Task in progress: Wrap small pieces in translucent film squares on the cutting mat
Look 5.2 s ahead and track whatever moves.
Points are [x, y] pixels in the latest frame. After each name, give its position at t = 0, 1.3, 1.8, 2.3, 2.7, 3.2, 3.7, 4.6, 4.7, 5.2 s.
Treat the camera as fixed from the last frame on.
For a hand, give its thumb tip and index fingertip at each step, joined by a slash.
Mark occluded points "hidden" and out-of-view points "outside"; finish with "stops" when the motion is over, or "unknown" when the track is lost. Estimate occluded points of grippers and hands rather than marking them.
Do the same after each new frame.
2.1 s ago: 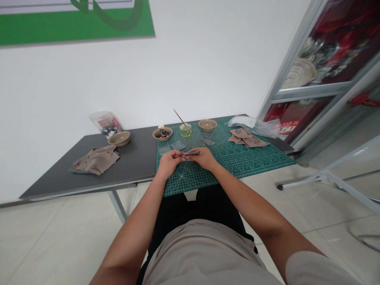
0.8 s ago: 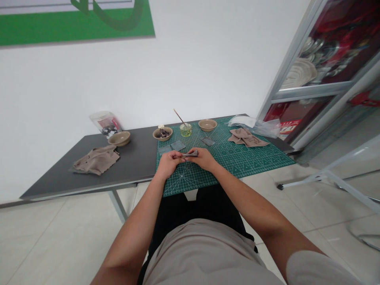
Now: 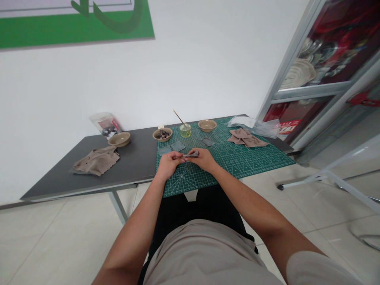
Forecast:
gray flexible film square: [191, 156] [192, 157] [192, 151] [187, 155] [183, 154] [184, 153] stops
left hand: [185, 161]/[183, 158] [185, 160]/[183, 156] [182, 156]/[180, 150] [182, 157]/[182, 154] [180, 156]/[180, 157] stops
right hand: [186, 159]/[187, 158] [186, 158]/[187, 157] [191, 153]/[187, 150] [187, 158]/[180, 151] [187, 160]/[177, 152] [187, 160]/[177, 152] [188, 159]/[179, 151] stops

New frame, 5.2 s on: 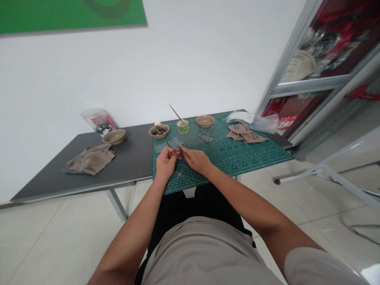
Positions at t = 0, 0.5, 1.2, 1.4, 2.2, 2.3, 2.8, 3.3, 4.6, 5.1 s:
left hand: [180, 152]/[176, 154] [179, 151]/[175, 153] [178, 150]/[173, 151] [178, 150]/[173, 149] [181, 153]/[182, 151] [182, 154]/[182, 151] [183, 158]/[185, 155] [182, 161]/[184, 155] [180, 162]/[182, 154] [178, 161]/[182, 153]
right hand: [185, 155]/[179, 146] [185, 155]/[180, 146] [185, 155]/[180, 147] [187, 152]/[185, 143] [184, 152]/[182, 151] [184, 152]/[183, 151] [187, 157]/[186, 156] [185, 160]/[185, 160] [184, 161]/[185, 162] [187, 156]/[187, 157]

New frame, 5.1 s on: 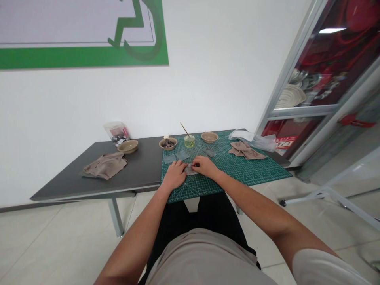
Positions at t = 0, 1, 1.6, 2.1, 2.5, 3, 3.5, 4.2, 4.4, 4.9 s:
small dark slender piece: hidden hidden hidden hidden hidden hidden hidden hidden [185, 170] [180, 163]
right hand: [193, 167]/[193, 168] [191, 167]/[191, 169] [194, 167]/[194, 168] [193, 172]/[193, 173] [188, 168]/[188, 169] [194, 171]/[194, 172] [189, 174]/[189, 174] [190, 172]/[186, 169] [192, 172]/[194, 164] [195, 165]/[195, 158]

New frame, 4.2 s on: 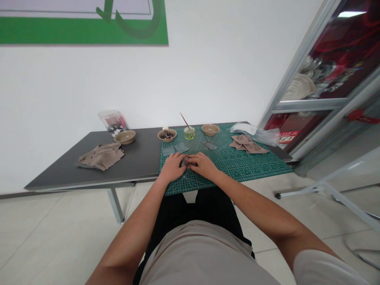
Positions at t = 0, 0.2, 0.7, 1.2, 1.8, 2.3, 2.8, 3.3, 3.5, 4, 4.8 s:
gray flexible film square: [186, 162] [191, 161] [190, 155] [197, 151] [192, 152] stops
small dark slender piece: hidden [184, 162] [179, 155] [182, 151] stops
left hand: [186, 164]/[189, 157] [187, 163]/[189, 160] [181, 158]/[181, 155] [185, 153]/[184, 153] stops
right hand: [189, 165]/[185, 162] [191, 165]/[193, 157] [194, 158]/[194, 151] [197, 155]/[197, 156] [193, 154]/[188, 148] [191, 157]/[184, 149] [191, 159]/[185, 149] [190, 160]/[184, 151] [191, 159]/[184, 150] stops

